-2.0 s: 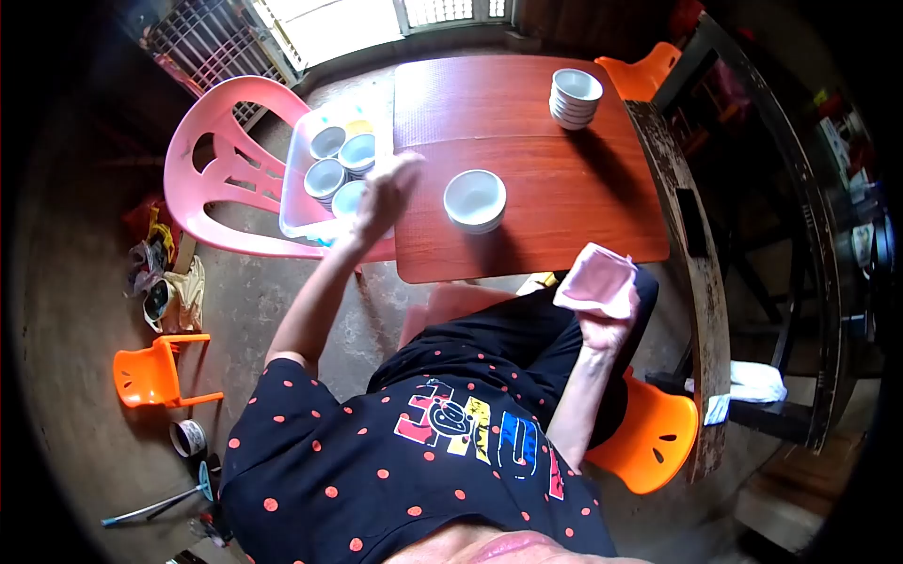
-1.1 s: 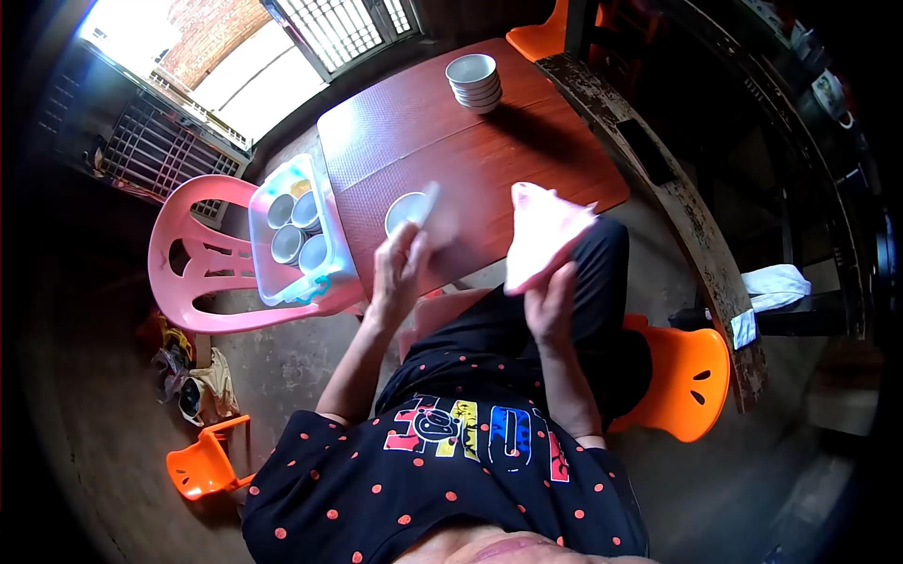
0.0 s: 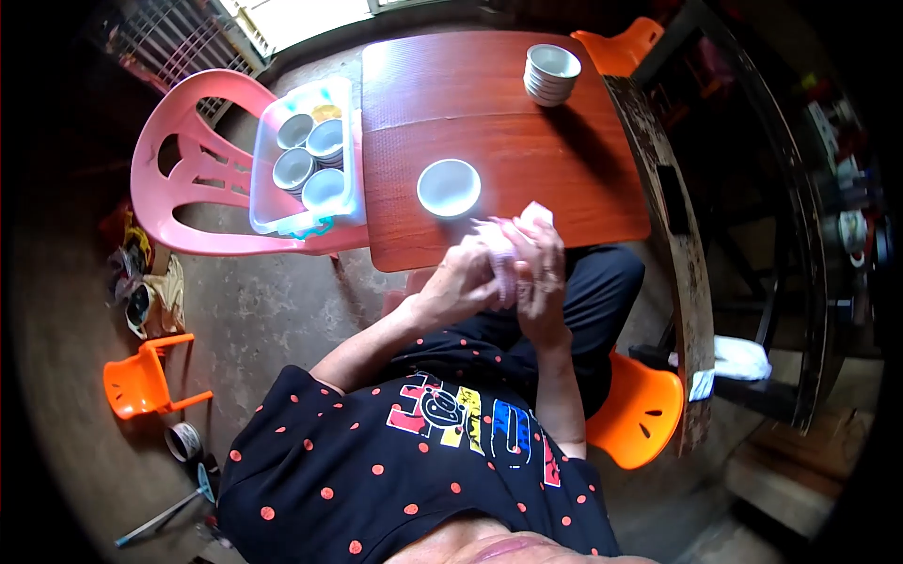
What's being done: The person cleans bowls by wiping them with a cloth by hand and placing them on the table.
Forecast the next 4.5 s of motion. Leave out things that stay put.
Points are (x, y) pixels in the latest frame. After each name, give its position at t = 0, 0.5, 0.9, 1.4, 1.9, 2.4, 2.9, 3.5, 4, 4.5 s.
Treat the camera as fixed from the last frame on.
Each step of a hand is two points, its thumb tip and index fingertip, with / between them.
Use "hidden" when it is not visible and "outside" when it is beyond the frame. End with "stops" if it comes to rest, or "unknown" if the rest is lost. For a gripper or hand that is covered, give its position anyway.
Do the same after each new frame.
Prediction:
pink cloth: (511, 247) (586, 231) (605, 223) (592, 241) (643, 234) (587, 235) (596, 224) (579, 228) (600, 203) (587, 253)
white ceramic bowl: (488, 257) (538, 227) (560, 221) (544, 228) (543, 228) (557, 258) (557, 251) (539, 253) (555, 218) (560, 266)
left hand: (512, 279)/(511, 267) (526, 211)/(526, 216) (575, 207)/(571, 212) (567, 221)/(574, 219) (565, 214)/(575, 222) (570, 276)/(579, 266) (558, 257)/(575, 246) (541, 218)/(565, 213) (573, 218)/(587, 210) (574, 265)/(588, 251)
right hand: (522, 257)/(517, 230) (583, 212)/(561, 199) (588, 207)/(590, 205) (585, 227)/(589, 219) (651, 236)/(651, 218) (583, 232)/(574, 216) (574, 236)/(565, 215) (592, 213)/(567, 197) (612, 211)/(605, 179) (606, 234)/(572, 216)

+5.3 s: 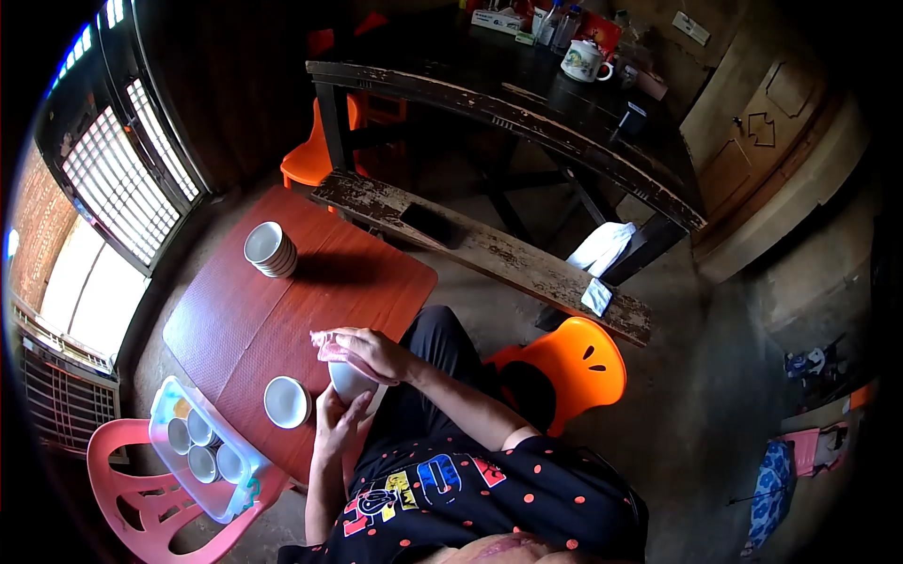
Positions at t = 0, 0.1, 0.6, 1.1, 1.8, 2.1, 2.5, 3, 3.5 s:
pink cloth: (347, 354) (323, 364) (347, 388) (339, 375) (381, 351) (355, 372) (344, 362) (364, 354) (355, 374)
white ceramic bowl: (353, 379) (353, 381) (357, 389) (361, 397) (370, 380) (360, 390) (350, 383) (360, 379) (368, 393)
left hand: (366, 396)/(361, 380) (359, 399)/(356, 386) (375, 414)/(374, 401) (378, 410)/(371, 398) (382, 405)/(376, 388) (352, 392)/(358, 368) (323, 396)/(340, 366) (357, 400)/(360, 379) (384, 409)/(378, 388)
right hand: (338, 353)/(321, 335) (332, 376)/(318, 346) (342, 387)/(349, 376) (349, 372)/(343, 360) (361, 354)/(346, 339) (347, 378)/(335, 361) (347, 385)/(332, 370) (351, 351)/(339, 350) (351, 369)/(341, 367)

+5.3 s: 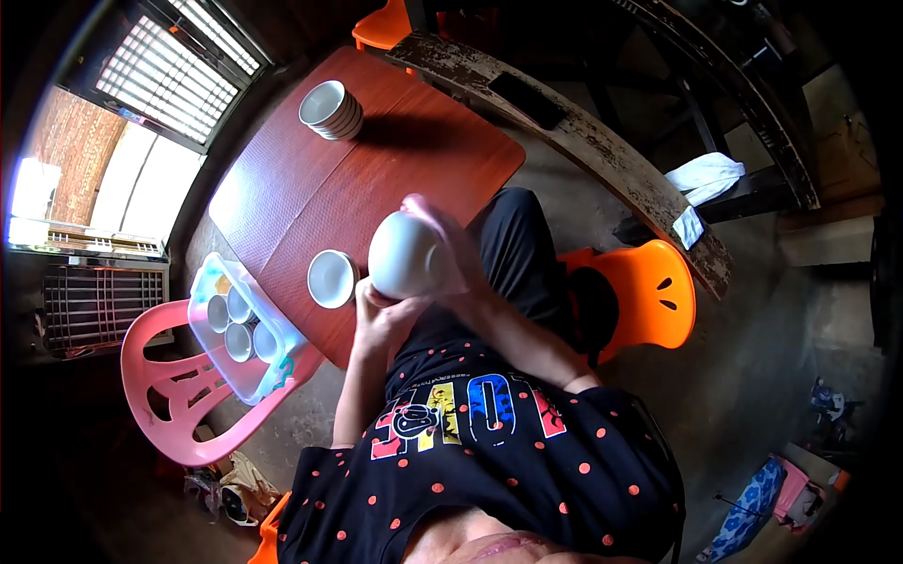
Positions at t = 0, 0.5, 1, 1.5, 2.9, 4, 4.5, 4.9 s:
pink cloth: (440, 235) (445, 242) (444, 227) (436, 227) (385, 279) (408, 274) (389, 271) (379, 268)
white ceramic bowl: (409, 257) (417, 257) (422, 250) (418, 257) hidden (390, 252) (376, 258) (366, 257)
left hand: (428, 302)/(423, 276) (415, 295)/(421, 279) (434, 295)/(433, 277) (425, 300)/(428, 279) (434, 303)/(432, 275) (384, 248)/(389, 216) (349, 229)/(388, 223) (339, 230)/(376, 221)
right hand: (418, 237)/(413, 208) (414, 239)/(406, 215) (417, 223)/(405, 209) (417, 216)/(403, 207) (383, 294)/(376, 276) (416, 268)/(406, 247) (382, 324)/(364, 273) (377, 309)/(370, 278)

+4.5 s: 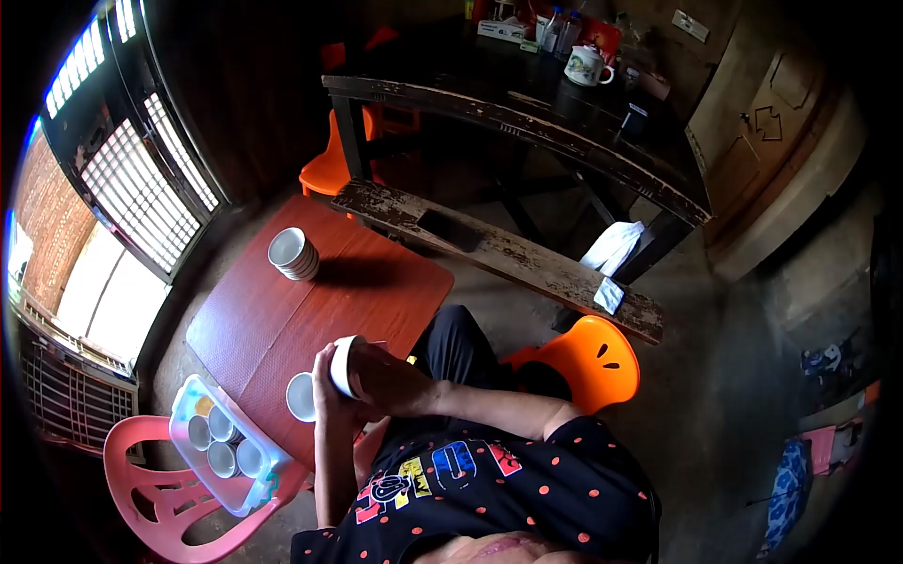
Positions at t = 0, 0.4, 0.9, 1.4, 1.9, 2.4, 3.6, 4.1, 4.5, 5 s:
pink cloth: (358, 375) (351, 374) (353, 381) (355, 367) (346, 373) (348, 387) (336, 388) (344, 385) (352, 368) (351, 362)
white ceramic bowl: (347, 367) (340, 365) (336, 360) (337, 348) (334, 353) (334, 356) stops
left hand: (325, 345)/(353, 340) (318, 345)/(344, 338) (315, 346)/(331, 332) (325, 346)/(328, 321) (322, 339)/(330, 323) (313, 337)/(326, 322) (308, 340)/(330, 336) (311, 344)/(332, 339) (319, 345)/(330, 331) (316, 340)/(330, 329)
right hand: (359, 417)/(339, 378) (353, 405)/(345, 382) (352, 393)/(339, 377) (351, 387)/(342, 370) (345, 389)/(337, 375) (342, 390)/(336, 375) (343, 412)/(321, 381) (344, 408)/(329, 373) (351, 384)/(343, 367) (350, 395)/(350, 389)

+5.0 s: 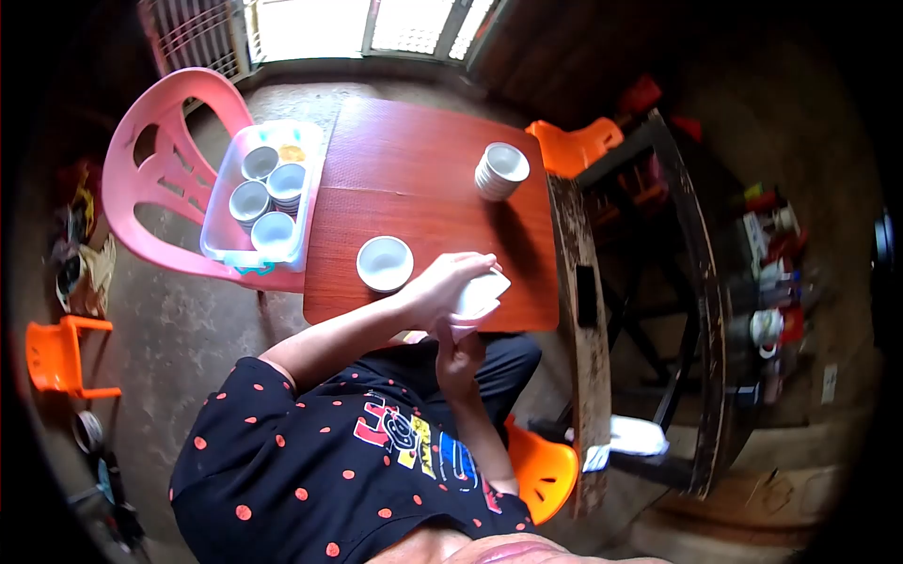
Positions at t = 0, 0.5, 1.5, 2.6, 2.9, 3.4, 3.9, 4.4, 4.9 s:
pink cloth: (478, 305) (494, 306) (493, 318) (491, 308) (470, 295) (503, 358) (522, 381) (524, 380) (509, 328)
white ceramic bowl: (476, 293) (473, 289) (478, 299) (480, 335) (476, 310) (348, 198) (258, 153) stops
left hand: (491, 264)/(498, 267) (487, 273)/(491, 252) (489, 309)/(485, 277) (464, 359)/(478, 352) (454, 348)/(471, 340) (345, 238)/(355, 231) (259, 169)/(268, 158) (263, 175)/(268, 166) (395, 298)/(400, 271)
right hand: (446, 322)/(449, 317) (474, 320)/(469, 311) (470, 331)/(468, 318) (503, 300)/(478, 293) (490, 303)/(465, 287) (520, 344)/(501, 324) (542, 367)/(533, 348) (545, 369)/(540, 351) (521, 329)/(513, 306)

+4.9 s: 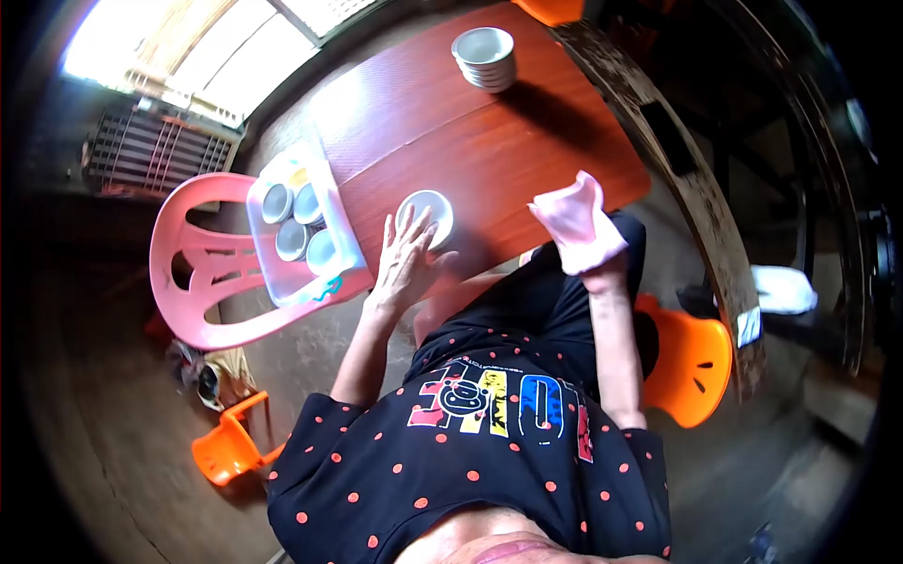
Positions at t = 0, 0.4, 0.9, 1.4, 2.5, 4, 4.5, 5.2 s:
pink cloth: (578, 224) (503, 213) (495, 222) (537, 216) (535, 207) (538, 205) (536, 215) (565, 217)
white ceramic bowl: (425, 219) (428, 212) (484, 250) (518, 247) (513, 238) (524, 240) (522, 243) (541, 245)
left hand: (444, 251)/(434, 222) (439, 242)/(434, 230) (494, 261)/(495, 247) (506, 258)/(505, 260) (498, 248)/(504, 244) (530, 257)/(525, 240) (531, 261)/(533, 244) (534, 265)/(530, 248)
right hand: (592, 219)/(572, 196) (506, 241)/(502, 217) (484, 235)/(490, 209) (518, 215)/(519, 206) (548, 197)/(525, 198) (542, 196)/(534, 196) (533, 217)/(537, 209) (577, 202)/(557, 195)

